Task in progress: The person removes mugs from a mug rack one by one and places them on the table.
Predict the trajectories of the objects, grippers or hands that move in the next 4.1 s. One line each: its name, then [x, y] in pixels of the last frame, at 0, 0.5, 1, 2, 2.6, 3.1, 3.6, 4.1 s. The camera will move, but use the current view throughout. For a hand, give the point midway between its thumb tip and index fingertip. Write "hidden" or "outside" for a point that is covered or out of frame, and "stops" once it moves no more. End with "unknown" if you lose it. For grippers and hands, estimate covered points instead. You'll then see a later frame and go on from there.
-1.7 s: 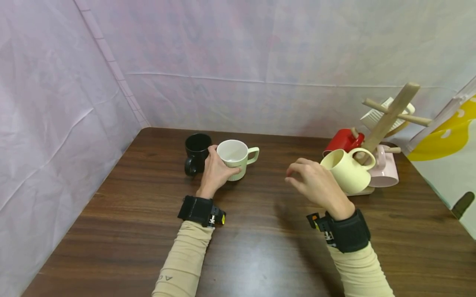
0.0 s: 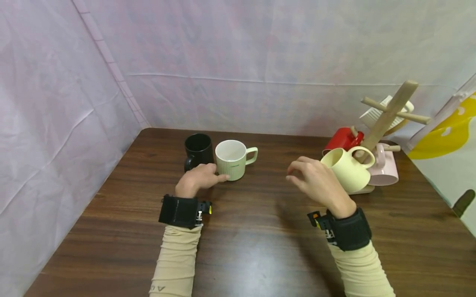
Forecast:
left hand: [222, 177] [230, 173] [242, 173] [245, 174] [257, 180] [285, 196] [309, 223] unknown
right hand: [285, 176] [286, 176] [289, 173] [289, 174] [301, 167] [353, 146] [401, 132] unknown

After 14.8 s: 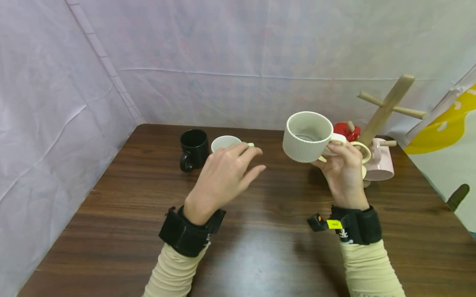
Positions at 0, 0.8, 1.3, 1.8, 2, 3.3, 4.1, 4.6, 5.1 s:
white ribbed mug: [307, 137] [285, 145] [276, 149] [273, 150] [270, 152] [266, 152] [265, 152] [256, 146] [258, 147]
left hand: [260, 161] [258, 159] [255, 157] [255, 156] [258, 157] [264, 154] [263, 153] [254, 148] [255, 150]
right hand: [324, 141] [302, 147] [294, 151] [290, 152] [287, 153] [281, 155] [283, 156] [299, 154] [306, 158]

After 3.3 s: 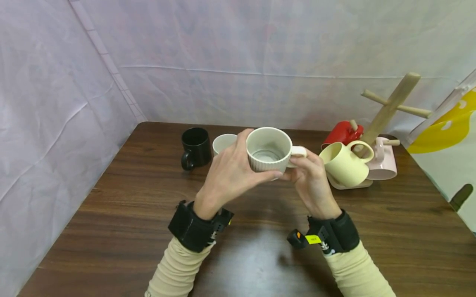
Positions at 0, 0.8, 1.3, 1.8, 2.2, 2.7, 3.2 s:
white ribbed mug: [269, 151] [268, 151] [258, 144] [260, 146] [268, 148] [275, 151] [275, 154]
left hand: [266, 153] [265, 152] [256, 147] [257, 148] [264, 150] [271, 151] [271, 155]
right hand: [283, 154] [285, 155] [301, 153] [308, 157] [314, 158] [315, 162] [313, 163]

